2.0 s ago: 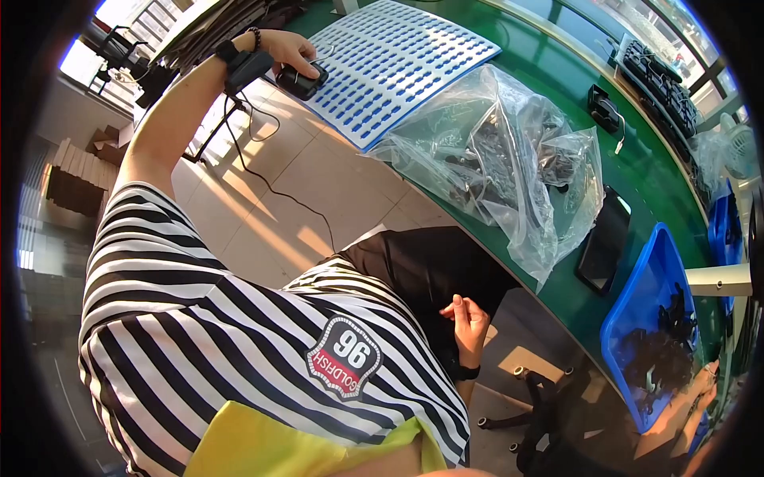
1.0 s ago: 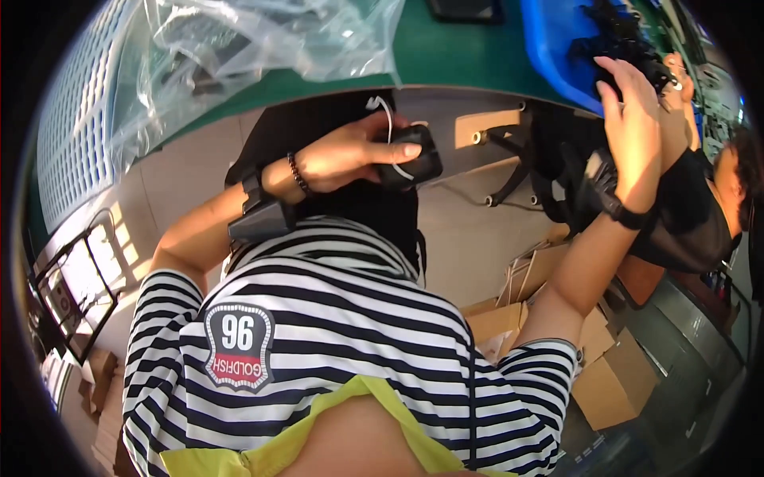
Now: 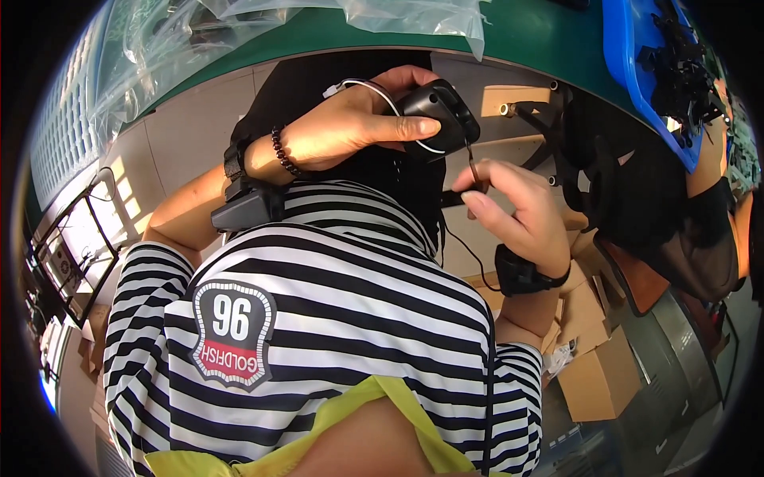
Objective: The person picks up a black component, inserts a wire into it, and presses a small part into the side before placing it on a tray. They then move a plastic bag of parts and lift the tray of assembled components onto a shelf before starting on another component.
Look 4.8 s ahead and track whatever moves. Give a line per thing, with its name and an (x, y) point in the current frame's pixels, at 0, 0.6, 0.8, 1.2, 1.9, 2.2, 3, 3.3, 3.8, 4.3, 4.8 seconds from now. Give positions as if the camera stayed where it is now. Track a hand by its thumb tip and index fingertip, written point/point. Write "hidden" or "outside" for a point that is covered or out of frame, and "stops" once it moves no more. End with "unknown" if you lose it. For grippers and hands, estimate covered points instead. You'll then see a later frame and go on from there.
black component with white wire: (436, 118) (417, 120) (400, 134) (398, 137) (389, 133) (388, 129) (400, 138) (406, 138) (404, 141) stops
black mounting bracket: (468, 185) (450, 159) (430, 169) hidden hidden hidden hidden hidden hidden hidden hidden
small black knob screw: hidden hidden hidden hidden hidden outside (473, 169) (469, 163) (447, 147) (438, 152) (440, 156)
left hand: (438, 119)/(444, 91) (428, 134)/(434, 102) (424, 137)/(426, 122) (421, 142)/(424, 135) (410, 140)/(412, 134) (408, 138)/(413, 133) (420, 144)/(420, 135) (428, 149)/(421, 137) (422, 152)/(421, 137) (419, 157)/(423, 141) (418, 180)/(428, 148)
right hand: (467, 198)/(464, 188) (444, 176)/(453, 159) (428, 191)/(439, 169) (461, 181)/(483, 159) outside unknown

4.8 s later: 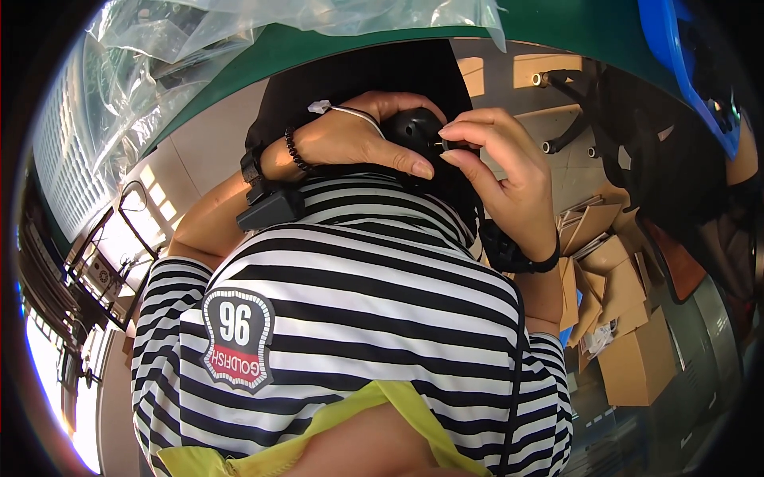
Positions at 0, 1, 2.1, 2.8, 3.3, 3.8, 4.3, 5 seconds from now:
black component with white wire: (413, 134) (414, 134) (394, 113) (410, 122) (418, 126) stops
left hand: (434, 174)/(446, 135) (434, 183)/(444, 134) (403, 149)/(419, 106) (422, 160)/(430, 122) (432, 163)/(436, 123) stops
right hand: (453, 153)/(449, 134) (443, 154)/(453, 135) (428, 150)/(450, 138) (433, 149)/(455, 144) (434, 146)/(457, 138) stops

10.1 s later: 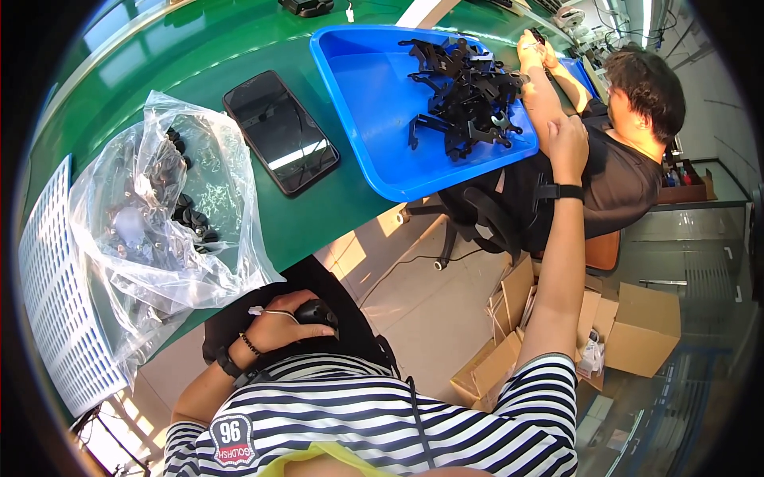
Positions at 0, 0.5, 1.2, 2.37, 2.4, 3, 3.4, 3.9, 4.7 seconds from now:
right hand: (553, 122)/(558, 123) (553, 119)/(553, 120) (340, 326)/(341, 303) (322, 321)/(327, 309) (322, 321)/(327, 309) (323, 325)/(327, 311) (324, 326)/(325, 311) (322, 326)/(324, 309) (320, 319)/(322, 303)

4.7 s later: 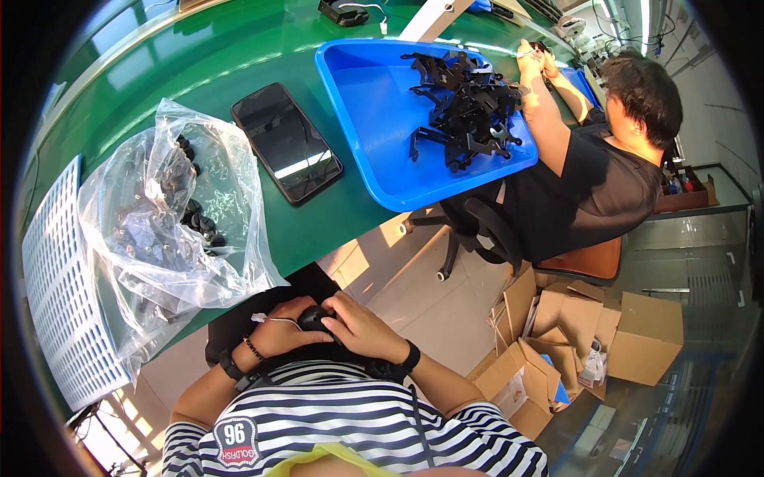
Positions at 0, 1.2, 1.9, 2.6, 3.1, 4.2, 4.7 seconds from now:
black component with white wire: (314, 318) (316, 320) (314, 318) (317, 317) (338, 293) (347, 288) (321, 316)
left hand: (328, 341)/(318, 316) (332, 342)/(317, 317) (330, 339)/(316, 315) (331, 338)/(320, 312) (318, 320)/(331, 307) (313, 297)/(328, 275) (323, 322)/(333, 311)
right hand: (323, 323)/(325, 309) (324, 318)/(326, 305) (325, 322)/(324, 307) (325, 321)/(325, 305) (342, 304)/(347, 296) (353, 305)/(360, 282) (352, 318)/(351, 301)

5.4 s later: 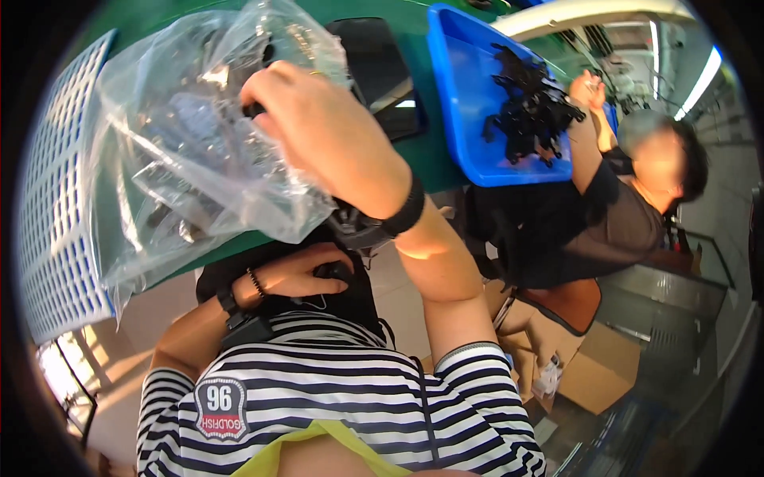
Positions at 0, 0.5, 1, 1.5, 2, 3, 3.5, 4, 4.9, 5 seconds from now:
black component with white wire: (334, 273) (335, 267) (341, 263) (352, 259) (335, 264) (335, 262) (334, 259) (330, 265) stops
small black knob screw: (253, 109) (408, 145) (372, 268) (369, 268) hidden hidden hidden hidden hidden hidden
left hand: (343, 294)/(351, 278) (342, 276)/(346, 258) (348, 273)/(353, 257) (357, 267)/(361, 251) (345, 275)/(350, 255) (339, 275)/(349, 254) (341, 271)/(345, 245) (335, 277)/(339, 250) (335, 290)/(348, 258) (339, 285)/(352, 252)
right hand: (261, 121)/(254, 98) (403, 157)/(409, 124) (377, 272)/(377, 259) (373, 275)/(374, 263) (361, 280)/(359, 266) (347, 274)/(365, 269) (351, 261)/(365, 255) (355, 281)/(356, 263) (343, 284)/(358, 277) (345, 276)/(361, 268)

